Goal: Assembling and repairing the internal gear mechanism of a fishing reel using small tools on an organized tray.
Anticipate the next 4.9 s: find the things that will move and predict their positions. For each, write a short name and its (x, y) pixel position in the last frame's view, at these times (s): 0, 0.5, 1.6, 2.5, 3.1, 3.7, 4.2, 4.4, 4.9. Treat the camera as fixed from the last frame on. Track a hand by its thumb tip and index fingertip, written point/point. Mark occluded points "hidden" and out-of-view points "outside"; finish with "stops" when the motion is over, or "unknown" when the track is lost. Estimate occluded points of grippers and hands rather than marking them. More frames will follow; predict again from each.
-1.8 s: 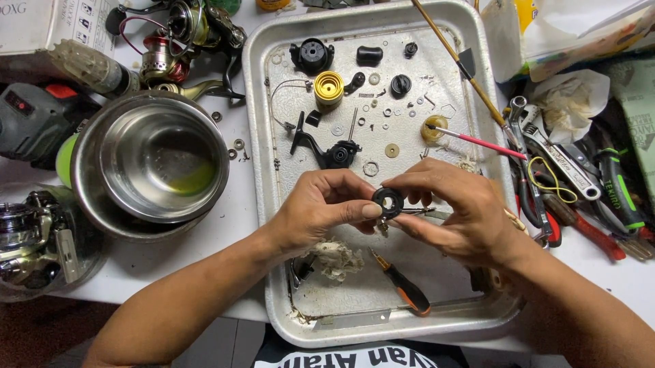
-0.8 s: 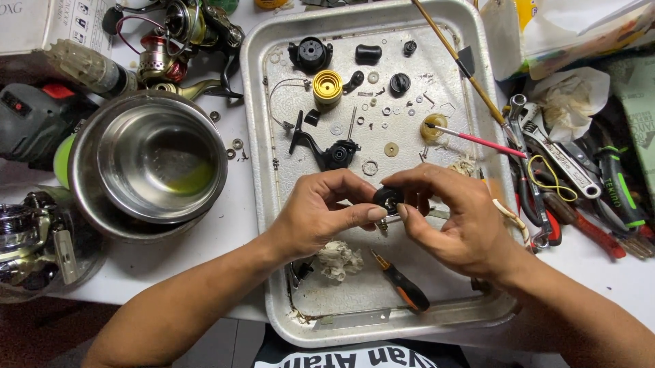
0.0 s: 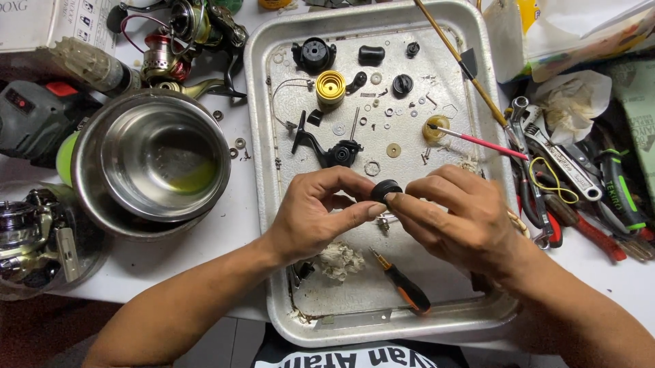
round black roller clutch bearing: (385, 192) (387, 196) (389, 200) (383, 200) (380, 202) (398, 195) (396, 208) (398, 215) (392, 208)
left hand: (379, 212)/(378, 196) (382, 215)/(380, 198) (384, 216)/(382, 199) (366, 182)/(371, 185) (369, 179)/(361, 206) (371, 179)/(378, 169) (377, 195)/(385, 171) (379, 198)/(394, 172) (380, 193)/(390, 167)
right hand: (393, 207)/(391, 195) (395, 208)/(394, 199) (389, 212)/(391, 184) (395, 181)/(397, 174) (374, 208)/(377, 185) (389, 198)/(389, 175) (392, 210)/(392, 206) (390, 211)/(386, 208) (392, 208)/(383, 206)

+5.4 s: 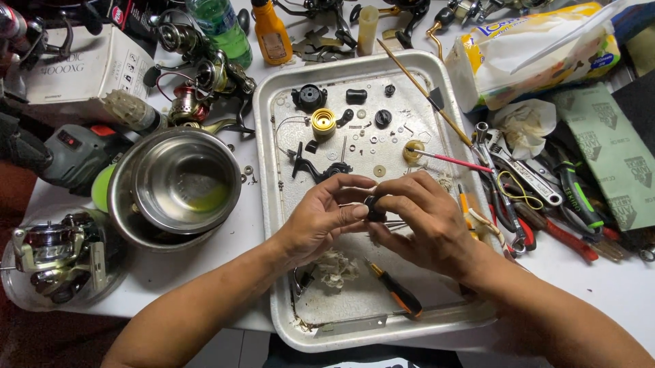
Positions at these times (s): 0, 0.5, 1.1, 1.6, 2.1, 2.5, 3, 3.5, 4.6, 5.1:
round black roller clutch bearing: (375, 209) (374, 204) (377, 194) (376, 201) (373, 204) (374, 203) (375, 207) (372, 207) stops
left hand: (367, 206)/(373, 181) (368, 205)/(369, 179) (367, 201)/(366, 195) (367, 204)/(373, 201) (361, 203)/(371, 202) (364, 205)/(373, 203) (368, 216)/(370, 207) (368, 213)/(369, 207) (360, 203)/(376, 184) (363, 210)/(374, 187)
right hand: (369, 216)/(373, 209) (368, 214)/(372, 207) (373, 205)/(379, 194) (370, 213)/(377, 198) (371, 215)/(372, 193) (373, 213)/(373, 191) (372, 220)/(375, 194) (369, 222)/(375, 195) (374, 216)/(369, 209) (374, 212)/(366, 212)

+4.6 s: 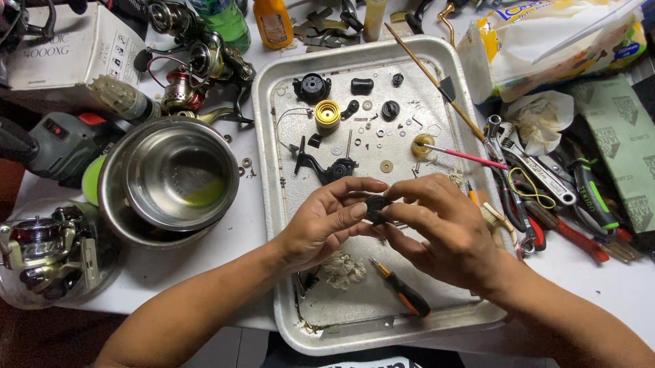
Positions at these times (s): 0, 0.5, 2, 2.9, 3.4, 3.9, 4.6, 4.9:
black ring-shaped bearing cover: hidden hidden (383, 211) (379, 216) (378, 215) (408, 167) (383, 179) (383, 179)
left hand: (366, 203)/(383, 182) (369, 210)/(381, 185) (365, 211)/(375, 196) (360, 209)/(372, 187) (358, 208)/(369, 183) (357, 203)/(366, 185) (361, 192)/(369, 183) (361, 191)/(369, 179)
right hand: (381, 218)/(376, 211) (382, 214)/(374, 214) (384, 227)/(386, 191) (386, 230)/(378, 195) (386, 232)/(379, 195) (406, 184)/(410, 152) (398, 186)/(398, 167) (391, 220)/(391, 177)

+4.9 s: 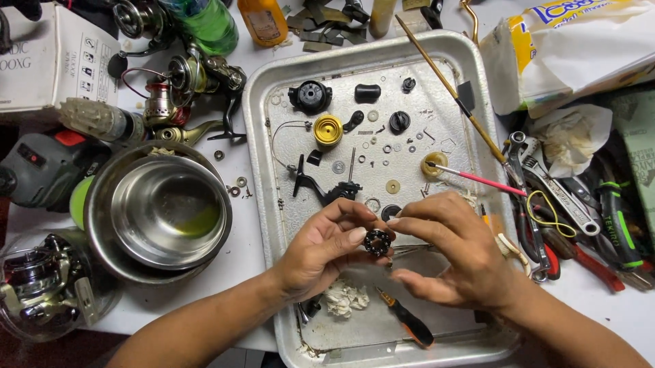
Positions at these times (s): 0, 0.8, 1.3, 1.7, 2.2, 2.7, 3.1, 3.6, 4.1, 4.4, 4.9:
round black roller clutch bearing: (377, 242) (405, 213) (388, 230) (376, 242) stops
left hand: (362, 234)/(371, 218) (359, 249)/(367, 240) (368, 246)/(369, 221) (360, 241)/(364, 210) (362, 244)/(372, 213) (360, 245)/(371, 212) (360, 244)/(370, 210) stops
right hand: (394, 271)/(394, 222) (399, 226)/(416, 200) (386, 243)/(397, 214) (374, 256)/(384, 222) (375, 260)/(377, 225) (377, 257)/(388, 232) (377, 255)/(385, 231) (377, 256)/(386, 232) (375, 256)/(384, 233) (375, 257)/(385, 230) (392, 243)/(392, 228)

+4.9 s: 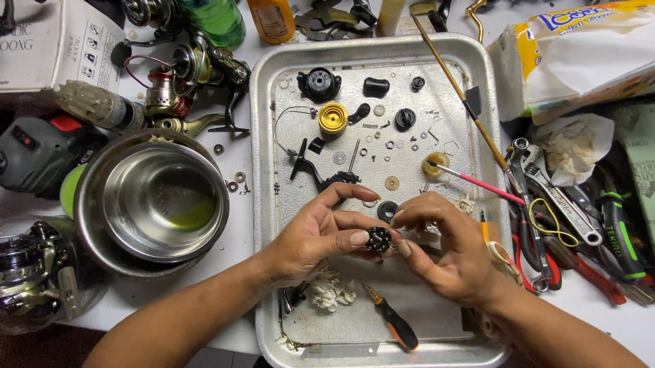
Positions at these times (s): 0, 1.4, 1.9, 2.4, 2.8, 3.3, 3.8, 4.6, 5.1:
right hand: (399, 242)/(399, 225) (392, 240)/(384, 216) (391, 240)/(383, 216) (393, 237)/(382, 214) (404, 236)/(395, 212) (396, 249)/(392, 221) stops

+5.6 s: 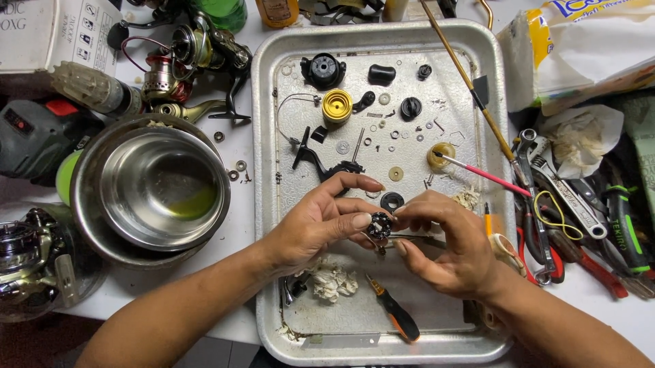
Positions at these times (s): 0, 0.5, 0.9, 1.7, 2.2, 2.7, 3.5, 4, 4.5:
round black roller clutch bearing: (378, 226) (378, 233) (377, 237) (377, 239) (377, 236) stops
left hand: (366, 221)/(379, 190) (370, 218)/(382, 192) (373, 221)/(384, 196) (375, 224)/(383, 196) (374, 223)/(380, 195) (373, 223)/(383, 198) (370, 227)/(386, 192) (372, 241)/(387, 198) (370, 229)/(377, 212)
right hand: (397, 243)/(399, 216) (395, 241)/(389, 227) (388, 245)/(382, 238) (384, 243)/(382, 240) (383, 239)/(383, 242) (387, 239)/(383, 235) (384, 252)/(386, 218) stops

